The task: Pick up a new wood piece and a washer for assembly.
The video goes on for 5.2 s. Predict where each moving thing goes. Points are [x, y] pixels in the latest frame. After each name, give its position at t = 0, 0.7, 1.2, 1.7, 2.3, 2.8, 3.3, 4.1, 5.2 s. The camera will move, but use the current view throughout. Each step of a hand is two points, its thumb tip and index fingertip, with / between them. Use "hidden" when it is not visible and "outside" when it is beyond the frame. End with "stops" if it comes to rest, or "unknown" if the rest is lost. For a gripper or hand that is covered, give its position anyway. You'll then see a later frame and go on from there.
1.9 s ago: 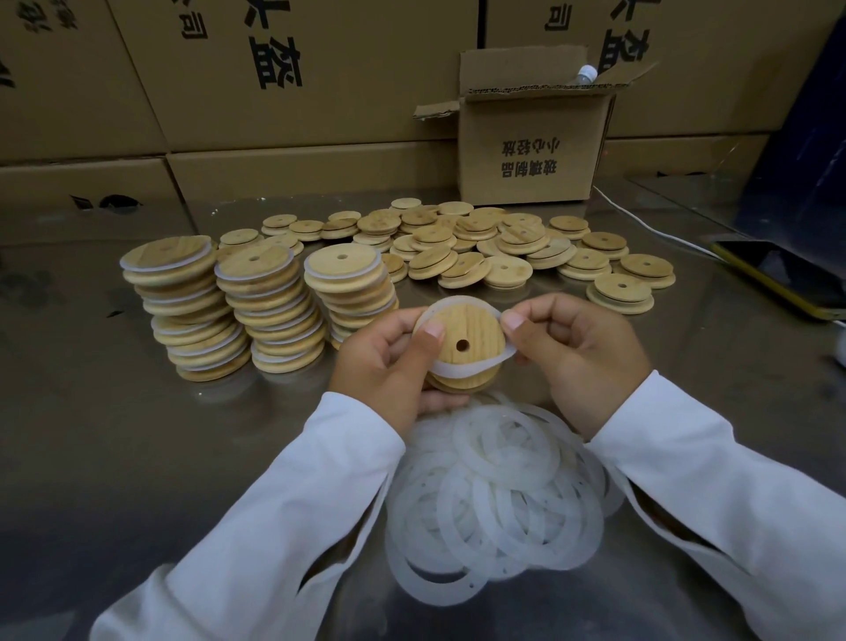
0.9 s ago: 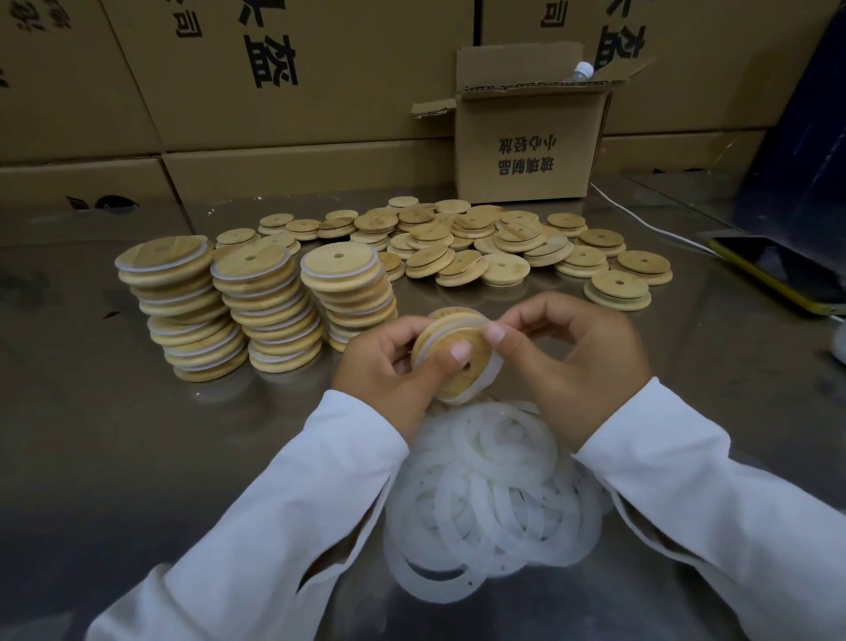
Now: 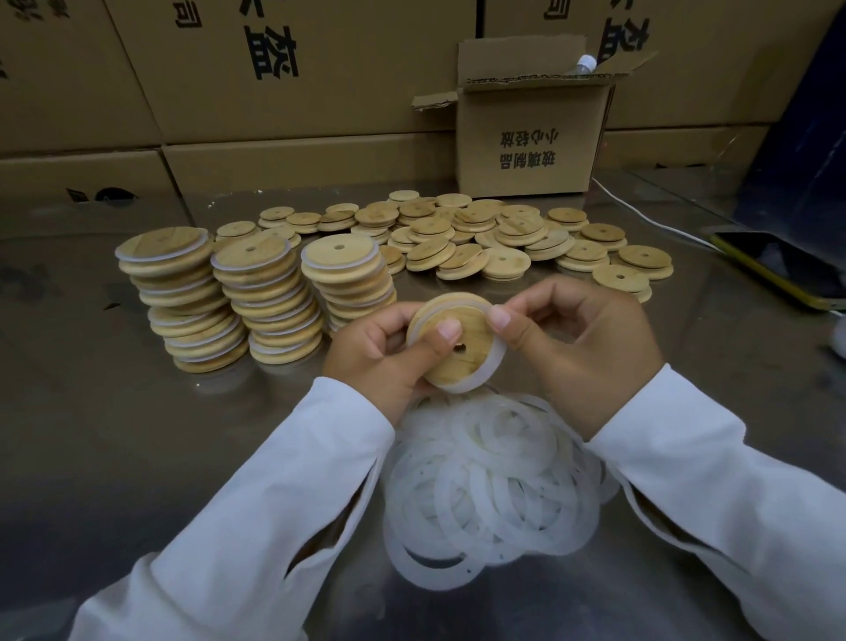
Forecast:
round wooden lid: [456, 342] [445, 360] [443, 349] [440, 351] [457, 363] [451, 352] [449, 355] [446, 360] [451, 366]
translucent silicone washer: [460, 346] [447, 362] [450, 351] [441, 352] [460, 363] [456, 353] [452, 356] [448, 362] [455, 367]
left hand: [474, 320]/[470, 319] [465, 331]/[468, 329] [457, 320]/[464, 315] [450, 322]/[451, 321] [470, 333]/[481, 325] [460, 325]/[470, 311] [467, 324]/[468, 315] [459, 323]/[473, 308] [456, 328]/[469, 315]
right hand: [483, 309]/[492, 319] [476, 331]/[478, 342] [488, 315]/[490, 328] [463, 341]/[477, 347] [485, 324]/[491, 339] [488, 317]/[492, 330] [481, 332]/[491, 345] [481, 323]/[483, 340] [484, 328]/[491, 346]

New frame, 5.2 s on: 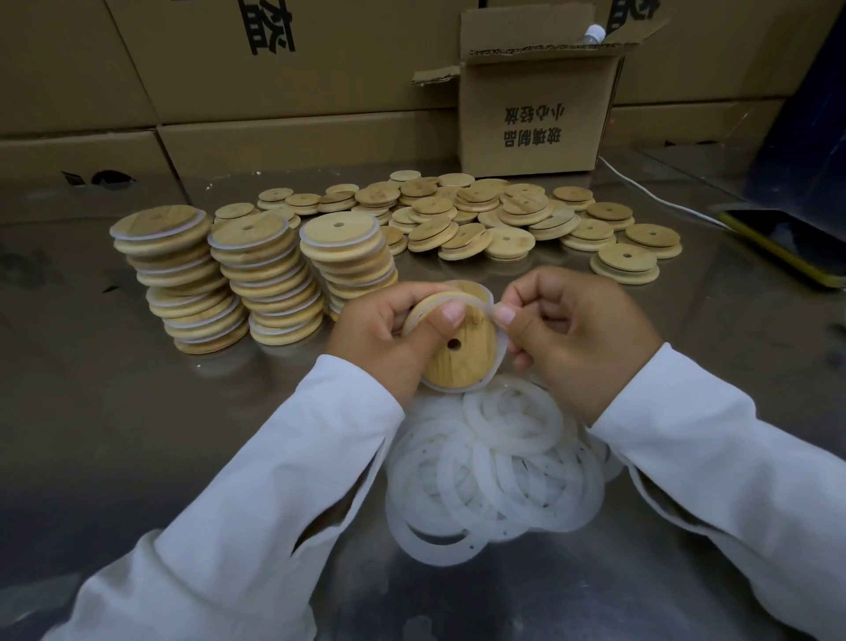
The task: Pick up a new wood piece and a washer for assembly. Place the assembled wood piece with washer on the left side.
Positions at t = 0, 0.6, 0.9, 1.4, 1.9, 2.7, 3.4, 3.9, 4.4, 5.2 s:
round wooden lid: [453, 341] [452, 341] [454, 343] [453, 343] [454, 347] [453, 314] [474, 274] [457, 279] stops
translucent silicone washer: [457, 342] [456, 343] [459, 345] [458, 344] [458, 348] [455, 316] [473, 277] [457, 282] stops
round wooden lid: [625, 262] [625, 262] [625, 262] [625, 262] [625, 262] [625, 262] [625, 262] [589, 228] [599, 266] [440, 301]
left hand: [459, 306]/[472, 292] [459, 309]/[476, 299] [457, 312]/[473, 300] [459, 309]/[475, 295] [466, 313]/[476, 297] [467, 296]/[456, 272] [415, 268]/[409, 264] [421, 269]/[419, 270] [420, 277]/[425, 276] [411, 284]/[415, 281]
right hand: [487, 305]/[495, 323] [488, 305]/[495, 321] [488, 300]/[495, 317] [486, 306]/[491, 320] [483, 308]/[489, 323] [492, 296]/[490, 290] [485, 257]/[496, 265] [569, 233]/[586, 221] [573, 265]/[630, 237] [481, 366]/[476, 323]

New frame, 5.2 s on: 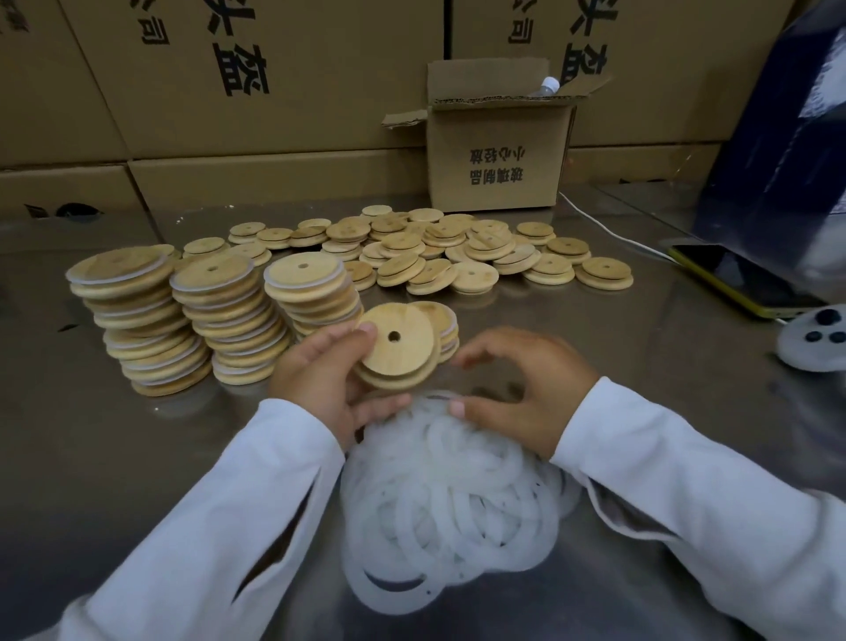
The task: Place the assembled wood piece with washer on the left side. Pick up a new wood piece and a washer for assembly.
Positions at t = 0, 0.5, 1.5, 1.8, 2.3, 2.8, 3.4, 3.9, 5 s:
round wooden lid: [395, 345] [384, 355] [429, 371] [421, 368] [434, 377] [433, 370] [420, 362] [418, 368] [437, 373]
translucent silicone washer: hidden hidden [448, 375] [433, 368] [443, 370] [439, 362] [434, 350] [440, 350] [445, 363]
left hand: [373, 323]/[377, 321] [384, 333]/[382, 322] [427, 344]/[456, 332] [414, 330]/[448, 331] [429, 354]/[461, 345] [429, 339]/[450, 339] [421, 328]/[440, 331] [423, 330]/[440, 339] [436, 339]/[458, 336]
right hand: [442, 403]/[438, 361] [439, 414]/[454, 405] [444, 328]/[457, 321] [449, 329]/[451, 330] [453, 322]/[457, 324] [462, 316]/[463, 329] [465, 310]/[469, 324] [474, 310]/[480, 322] [461, 321]/[462, 325]

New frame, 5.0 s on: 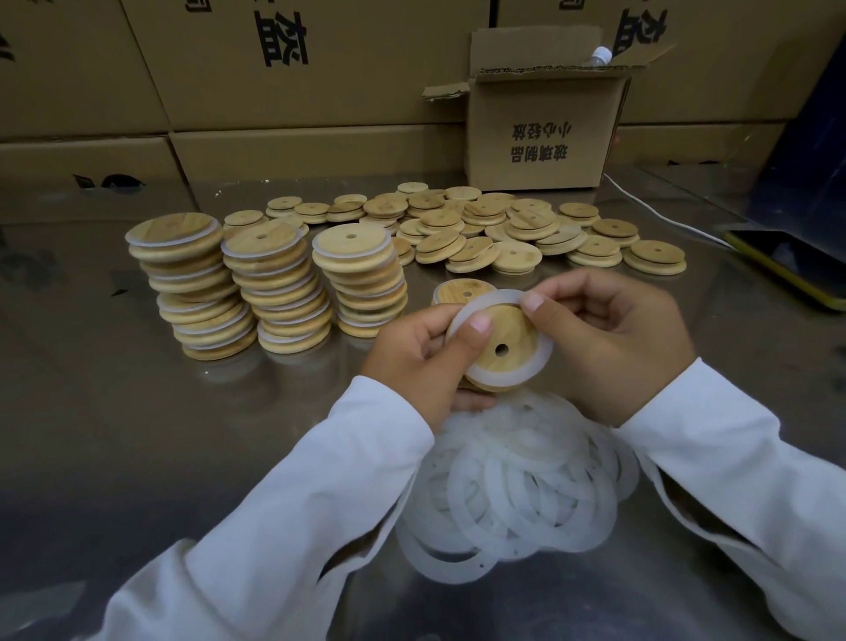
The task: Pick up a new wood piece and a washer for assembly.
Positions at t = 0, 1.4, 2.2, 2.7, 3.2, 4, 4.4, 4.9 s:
round wooden lid: [498, 346] [486, 324] [491, 308] [502, 324] [474, 354] [468, 343] [469, 355] [471, 349]
translucent silicone washer: [500, 338] [490, 320] [491, 306] [502, 322] [480, 357] [473, 346] stops
left hand: [491, 314]/[514, 312] [463, 300]/[492, 297] [467, 299]/[482, 284] [493, 336]/[495, 293] [493, 323]/[494, 305] [478, 311]/[470, 296] [482, 327]/[494, 314] [474, 328]/[486, 311]
right hand: [516, 296]/[520, 300] [518, 298]/[530, 297] [523, 303]/[537, 307] [544, 295]/[543, 297] [505, 317]/[508, 320] [504, 317]/[508, 327] [499, 325]/[506, 334] [504, 318]/[515, 327]

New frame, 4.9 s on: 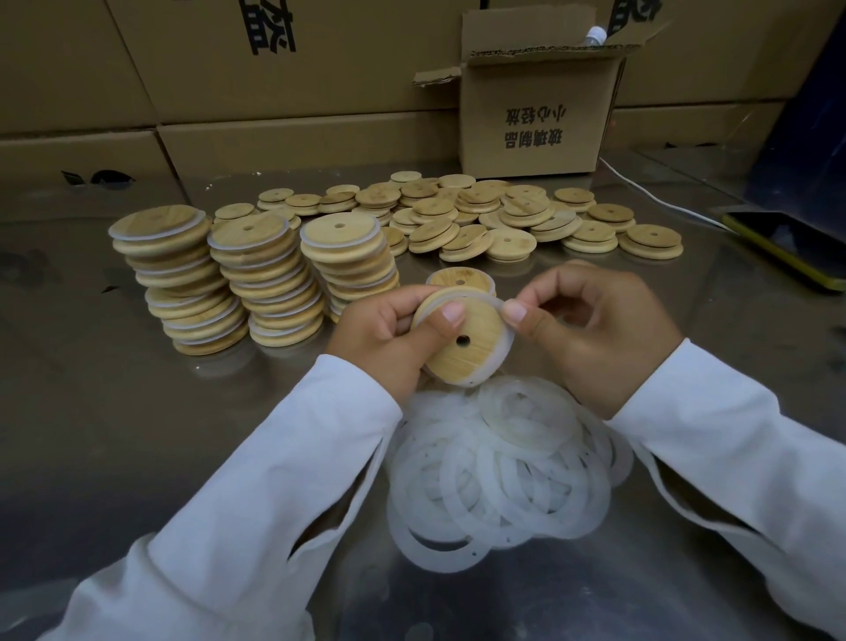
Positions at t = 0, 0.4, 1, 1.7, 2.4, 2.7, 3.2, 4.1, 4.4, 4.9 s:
round wooden lid: [461, 337] [453, 340] [487, 338] [488, 339] [478, 330] [473, 350] [471, 346] [453, 311] [449, 315] [457, 337]
translucent silicone washer: [467, 338] [456, 342] [490, 341] [494, 338] [479, 331] [474, 352] [475, 347] [460, 310] [453, 316] [460, 338]
left hand: [464, 316]/[477, 299] [469, 311]/[472, 308] [485, 328]/[484, 302] [478, 315]/[493, 306] [456, 301]/[476, 294] [470, 308]/[487, 298] [461, 306]/[482, 297] [439, 274]/[454, 257] [443, 274]/[455, 259] [452, 297]/[466, 285]
right hand: [495, 305]/[506, 314] [485, 325]/[492, 321] [499, 302]/[500, 310] [514, 292]/[515, 301] [505, 300]/[515, 304] [497, 310]/[502, 318] [496, 304]/[501, 308] [490, 310]/[497, 312] [482, 322]/[494, 321] [485, 323]/[483, 320]

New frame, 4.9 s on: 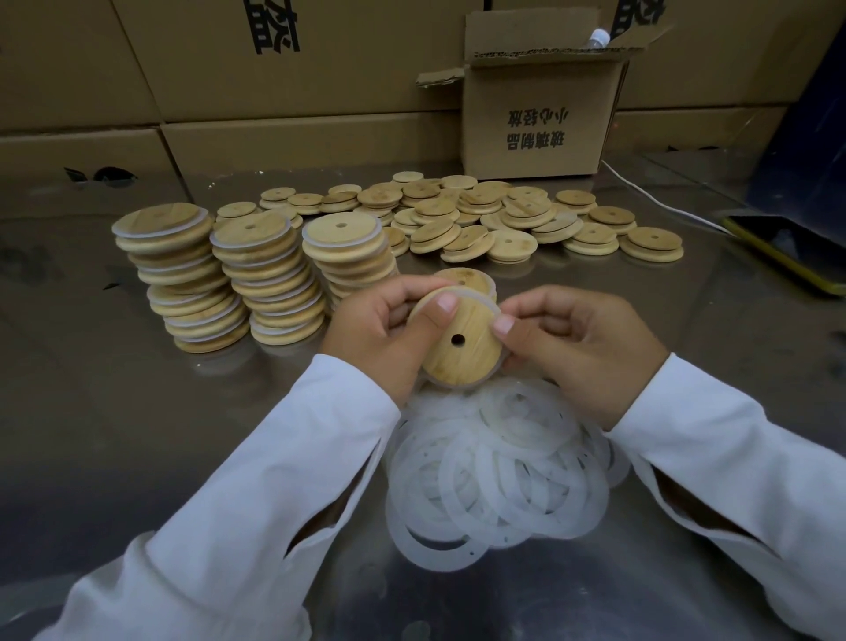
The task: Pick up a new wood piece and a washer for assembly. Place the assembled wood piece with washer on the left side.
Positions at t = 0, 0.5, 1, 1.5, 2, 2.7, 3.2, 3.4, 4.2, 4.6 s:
round wooden lid: [457, 337] [490, 266] [477, 272] stops
translucent silicone washer: [460, 338] [489, 271] [478, 275] stops
round wooden lid: [652, 243] [652, 243] [655, 233] [646, 242] [585, 212] [436, 304] [424, 312] [432, 321] [476, 333] [482, 336]
translucent silicone washer: hidden hidden hidden hidden hidden hidden hidden [503, 380] [477, 323] [480, 331]
left hand: [453, 297]/[467, 286] [421, 277]/[414, 264] [420, 282]/[426, 272] [442, 293]/[451, 283] [430, 283]/[450, 280] [435, 297]/[437, 292] [418, 278]/[434, 282] [428, 287]/[446, 289] [464, 301]/[490, 293] [471, 315]/[495, 296]
right hand: [486, 324]/[483, 320] [506, 250]/[515, 266] [572, 240]/[569, 254] [616, 238]/[681, 242] [548, 226]/[597, 202] [478, 353]/[497, 308] [488, 386]/[495, 380] [494, 352]/[504, 346] [497, 291]/[500, 283] [507, 294]/[504, 299]

